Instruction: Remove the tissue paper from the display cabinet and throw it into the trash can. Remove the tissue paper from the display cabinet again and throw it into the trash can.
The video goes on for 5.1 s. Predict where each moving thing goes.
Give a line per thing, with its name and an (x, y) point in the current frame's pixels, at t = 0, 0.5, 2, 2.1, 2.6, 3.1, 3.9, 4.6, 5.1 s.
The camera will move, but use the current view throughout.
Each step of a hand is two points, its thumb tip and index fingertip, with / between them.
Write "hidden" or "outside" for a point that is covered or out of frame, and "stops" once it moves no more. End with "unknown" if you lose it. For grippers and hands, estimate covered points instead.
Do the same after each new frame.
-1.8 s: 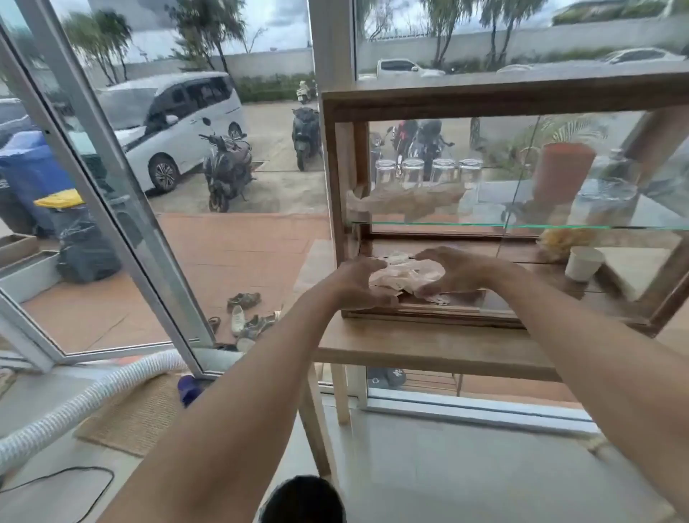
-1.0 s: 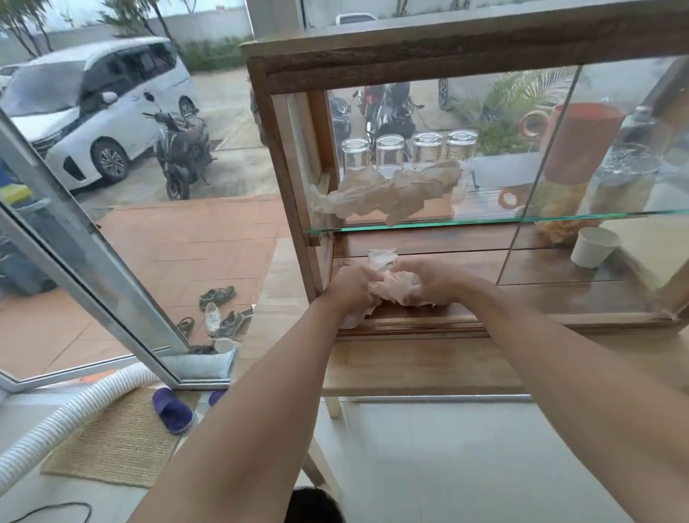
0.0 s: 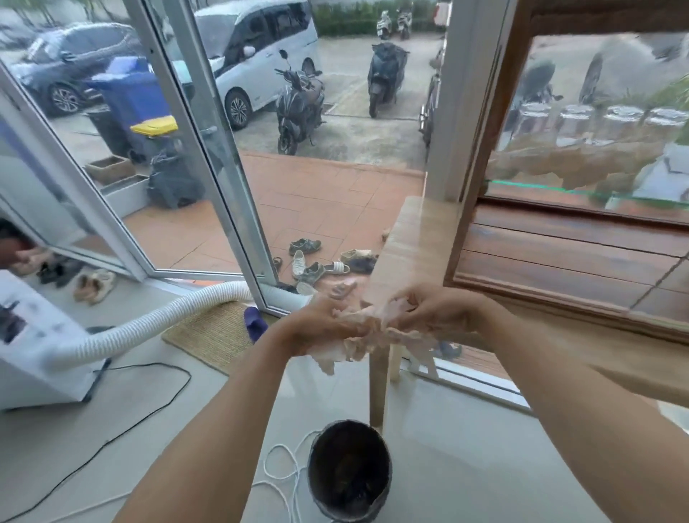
crumpled white tissue paper: (371, 332) (329, 407) (349, 465) (346, 465) (353, 477) stops
crumpled pinkish tissue paper: (571, 167) (571, 167) (571, 167) (571, 167) (571, 167) (571, 167) (591, 153) (572, 169) (481, 242)
left hand: (369, 328)/(365, 330) (317, 401)/(313, 408) (332, 456)/(316, 449) (326, 449)/(313, 440) (284, 364)/(280, 354) (343, 242)/(339, 219) (589, 173)/(567, 125) (561, 165)/(566, 170) (484, 229)/(474, 239)
right hand: (395, 331)/(391, 329) (330, 394)/(330, 395) (341, 442)/(344, 433) (337, 437)/(339, 427) (297, 360)/(299, 345) (388, 236)/(385, 214) (606, 162)/(611, 126) (599, 172)/(592, 164) (501, 238)/(496, 240)

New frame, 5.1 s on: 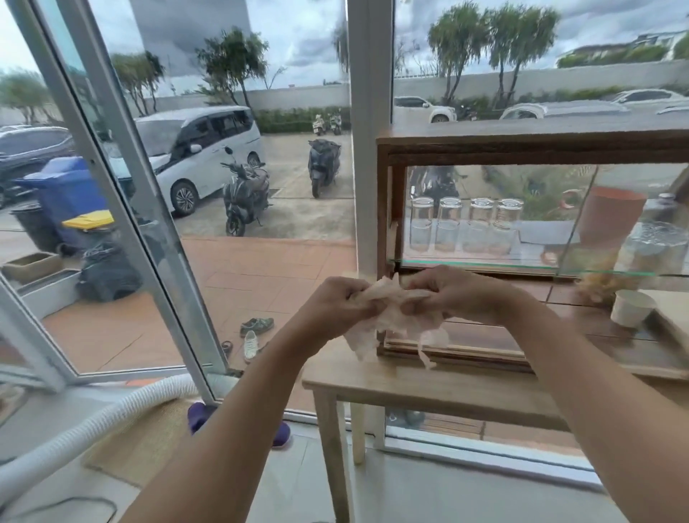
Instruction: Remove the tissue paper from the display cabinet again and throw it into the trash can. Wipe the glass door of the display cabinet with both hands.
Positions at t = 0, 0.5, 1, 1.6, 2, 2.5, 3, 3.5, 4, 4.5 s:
crumpled pinkish tissue paper: (392, 313) (260, 444) (356, 390) (384, 389) (276, 435) outside outside outside outside hidden
left hand: (386, 304)/(382, 312) (261, 437)/(258, 452) (355, 386)/(356, 386) (374, 386)/(368, 393) (274, 430)/(278, 427) outside outside outside (227, 504)/(214, 490) (229, 340)/(220, 316)
right hand: (401, 309)/(401, 311) (273, 436)/(276, 439) (380, 390)/(382, 369) (390, 395)/(401, 401) (291, 435)/(288, 434) outside outside outside (239, 496)/(244, 465) (262, 330)/(264, 293)

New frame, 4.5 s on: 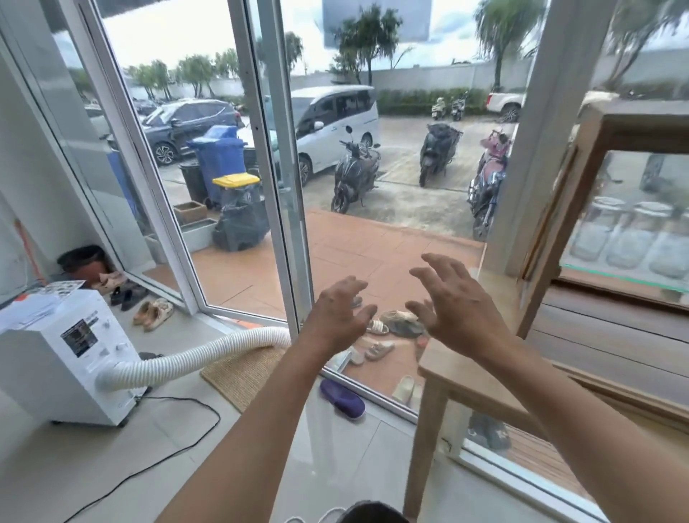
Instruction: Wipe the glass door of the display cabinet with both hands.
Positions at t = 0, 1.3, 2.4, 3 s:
left hand: (376, 307)/(367, 283) outside outside outside
right hand: (409, 305)/(414, 270) outside outside outside

